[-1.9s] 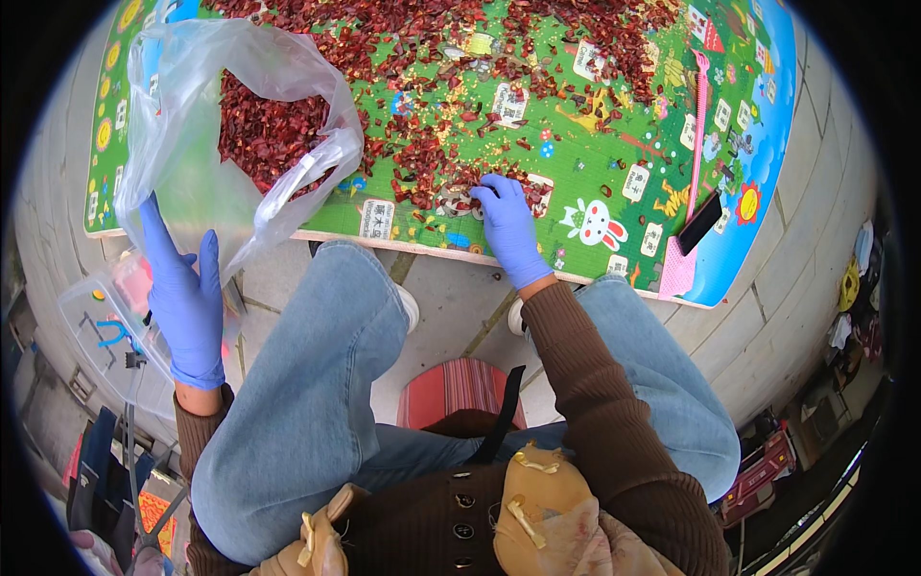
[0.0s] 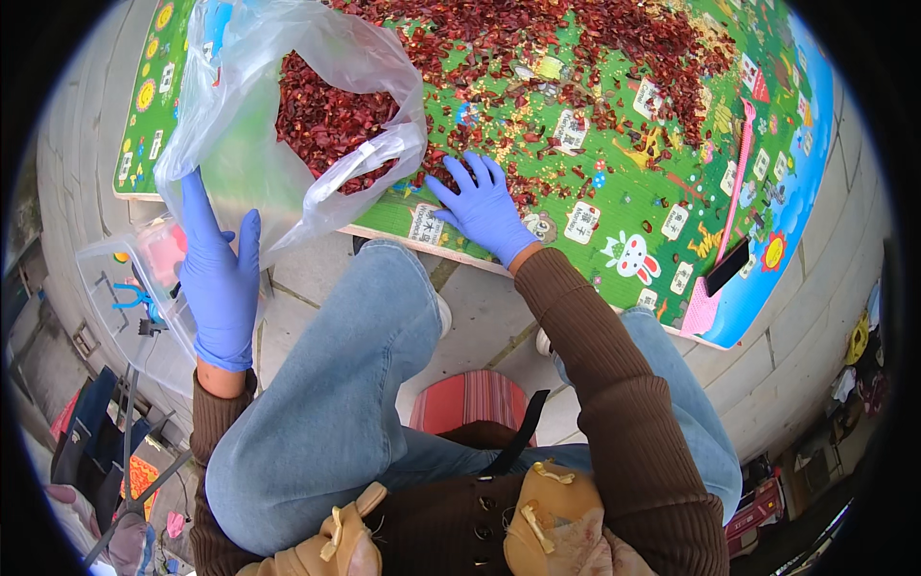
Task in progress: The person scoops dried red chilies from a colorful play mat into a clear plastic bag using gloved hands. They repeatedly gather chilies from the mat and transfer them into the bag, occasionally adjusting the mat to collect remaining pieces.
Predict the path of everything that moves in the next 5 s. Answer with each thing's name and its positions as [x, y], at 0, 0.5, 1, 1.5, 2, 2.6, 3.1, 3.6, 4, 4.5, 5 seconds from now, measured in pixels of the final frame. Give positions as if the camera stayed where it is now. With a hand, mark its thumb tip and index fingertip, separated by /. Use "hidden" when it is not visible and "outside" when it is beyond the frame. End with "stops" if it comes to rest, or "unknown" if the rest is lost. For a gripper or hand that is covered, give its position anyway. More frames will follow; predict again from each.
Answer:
clear plastic bag of chilies: [295, 118] [289, 135] [268, 164] [249, 166] [346, 119] [179, 179] [50, 459] outside outside hidden outside
pile of dried red chilies: [532, 65] [551, 74] [516, 1] stops
left hand: [251, 218]/[190, 167] [250, 220]/[190, 169] [260, 212]/[197, 152] [262, 210]/[197, 156] [293, 103]/outside [174, 102]/[176, 84] [88, 248]/[78, 220] [133, 434]/[126, 384] [171, 399]/[169, 376] [122, 437]/[122, 415] [146, 417]/[162, 413]
right hand: [438, 214]/[430, 173] [480, 126]/[491, 114] [335, 74]/[351, 61] [453, 12]/[453, 10] [391, 160]/[471, 99] [430, 183]/[454, 123] [397, 252]/[398, 167] [380, 386]/[348, 339] outside outside [700, 437]/[715, 393]

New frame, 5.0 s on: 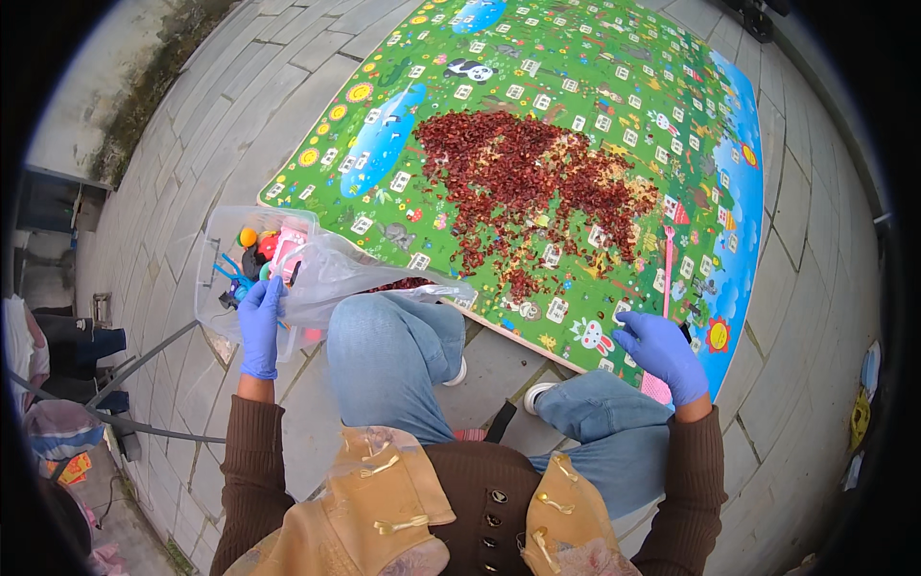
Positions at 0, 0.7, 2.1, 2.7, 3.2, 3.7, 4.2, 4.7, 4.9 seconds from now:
clear plastic bag of chilies: [360, 276] [324, 253] [324, 253] hidden hidden hidden hidden hidden hidden
colorful play mat: [540, 144] [523, 137] [568, 149] [555, 201] [524, 176] [539, 201] [524, 184] [493, 161] [508, 165]
left hand: [277, 281]/[283, 292] [372, 226]/[365, 231] [370, 142]/[387, 133] [420, 56]/[417, 58] outside outside outside outside outside
right hand: [615, 336]/[620, 321] [635, 369]/[639, 349] [414, 272]/[432, 221] [514, 366]/[532, 329] [537, 347]/[541, 333] [531, 347]/[537, 337] [795, 333]/[821, 324] [652, 210]/[685, 196] [455, 212]/[487, 171]

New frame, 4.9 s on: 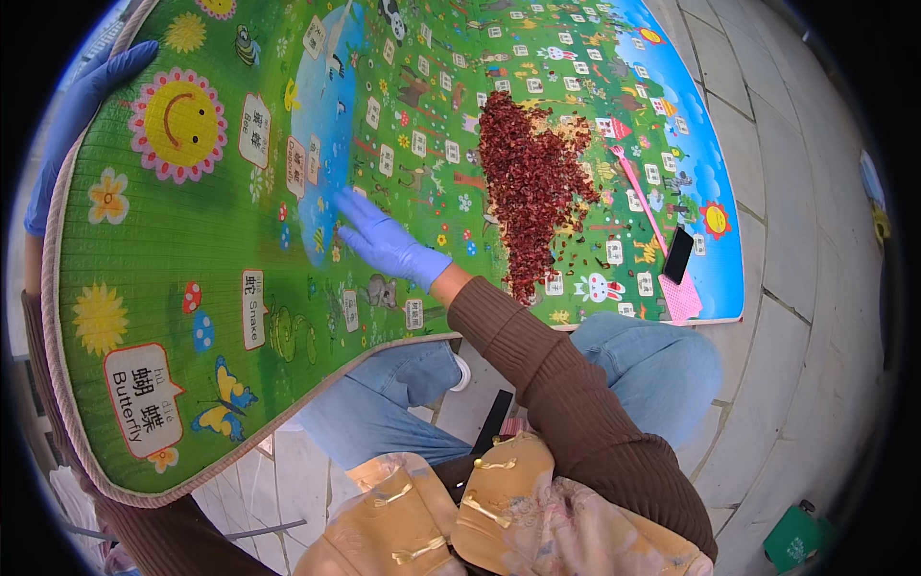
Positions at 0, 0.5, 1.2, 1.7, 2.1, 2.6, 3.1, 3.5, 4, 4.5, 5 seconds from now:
colorful play mat: [424, 158] [434, 184] [457, 211] [454, 210] [491, 151] [535, 101] [515, 89] [453, 143] [479, 143] [488, 157] [411, 171]
left hand: [165, 51]/[176, 39] [222, 154]/[263, 116] [248, 276]/[284, 246] [292, 309]/[322, 287] [278, 341]/[319, 312] [226, 236]/[172, 129] outside [180, 20]/[179, 20] [219, 95]/[203, 84] [243, 245]/[283, 211] [92, 306]/[97, 271]
right hand: [397, 220]/[409, 173] outside [567, 3]/outside [569, 16]/outside [613, 84]/[635, 99] outside [210, 232]/[204, 162] [559, 403]/[634, 294] [626, 219]/[639, 159] [294, 275]/[280, 237] [607, 197]/[543, 190]

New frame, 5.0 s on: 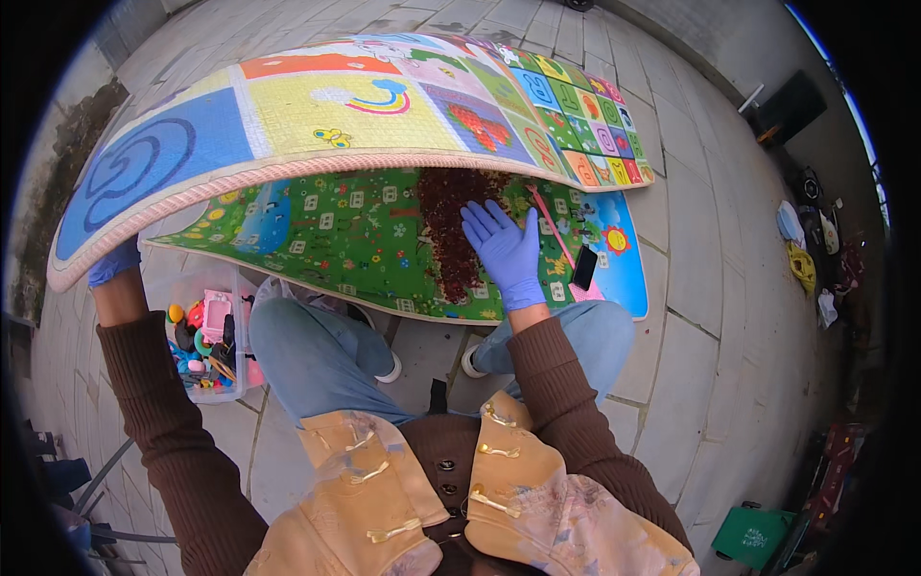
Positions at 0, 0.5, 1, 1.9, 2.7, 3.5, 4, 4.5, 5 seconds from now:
colorful play mat: [403, 166] [389, 137] [391, 133] [442, 171] [443, 132] [496, 155] [453, 197] [454, 225] [433, 236]
pink fly swatter: [560, 240] [560, 240] [560, 240] [560, 240] [560, 240] [560, 240] [560, 240] [560, 240] [557, 280]
left hand: [94, 194]/[108, 167] [71, 169]/[97, 138] unknown
right hand: [535, 205]/[486, 201] [653, 51]/[624, 29] [682, 12]/[665, 4] [594, 53]/[584, 47] [490, 284]/[444, 269] [612, 313]/[586, 266] [669, 148]/[679, 124] [588, 193]/[593, 194] [573, 315]/[581, 302]

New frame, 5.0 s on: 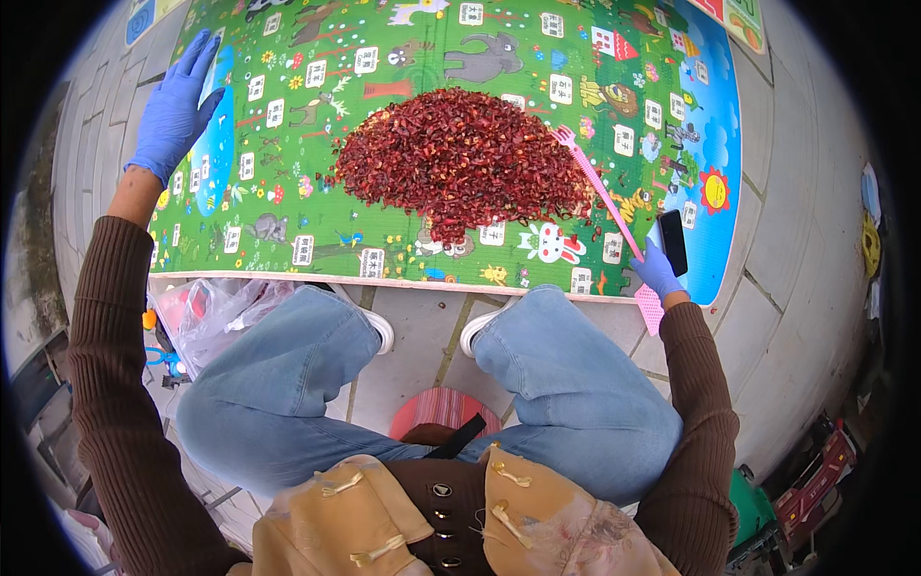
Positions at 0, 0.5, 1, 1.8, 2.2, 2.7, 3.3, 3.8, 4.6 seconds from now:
clear plastic bag of chilies: [216, 314] [216, 314] [216, 314] [216, 314] [240, 322] [165, 418] [164, 248] [272, 144] [273, 166]
left hand: [213, 89]/[211, 42] [212, 278]/[201, 258] [229, 264]/[218, 246] [237, 347]/[186, 319] [217, 349]/[213, 339] [145, 405]/[141, 393] [89, 235]/[90, 219] [290, 222]/[285, 173] [321, 236]/[327, 206]
right hand: [632, 261]/[646, 239] [618, 275]/[625, 269] [651, 265]/[663, 262] [595, 187]/[622, 178] [581, 194]/[597, 183] [337, 269]/[345, 231] [264, 238]/[269, 227] [324, 206]/[328, 196] [322, 176]/[325, 166]

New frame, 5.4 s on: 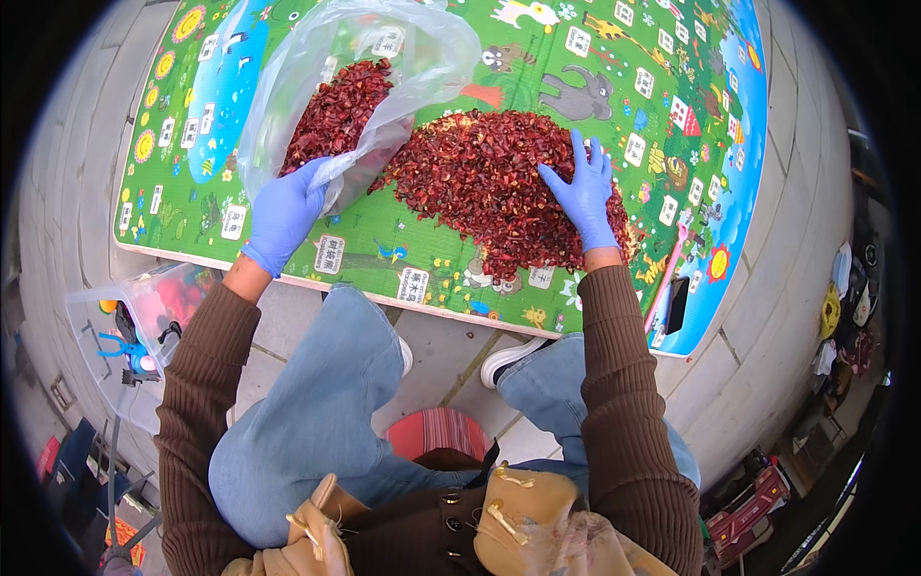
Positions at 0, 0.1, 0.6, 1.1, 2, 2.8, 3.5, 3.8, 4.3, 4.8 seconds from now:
clear plastic bag of chilies: [350, 108] [353, 108] [355, 106] [364, 125] [377, 134] stops
pile of dried red chilies: [497, 187] [500, 184] [521, 186] [521, 188] [575, 188] stops
handful of dried red chilies: hidden hidden hidden hidden [517, 181] [514, 197] [520, 196] [535, 199] [563, 207] [583, 235]
left hand: [321, 181]/[329, 159] [322, 184]/[331, 161] [332, 188]/[336, 150] [389, 292]/[392, 266] [512, 183]/[511, 165] [464, 166]/[490, 149] [469, 165]/[497, 147] [489, 166]/[517, 146] [504, 173]/[547, 149] [515, 195]/[567, 161]
right hand: [537, 171]/[573, 133] [513, 157]/[544, 115] [472, 190]/[473, 166] [570, 198]/[579, 180] [517, 190]/[522, 175] [570, 204]/[562, 175] [577, 207]/[567, 176] [591, 209]/[582, 179] [631, 226]/[619, 183] [660, 246]/[652, 203]

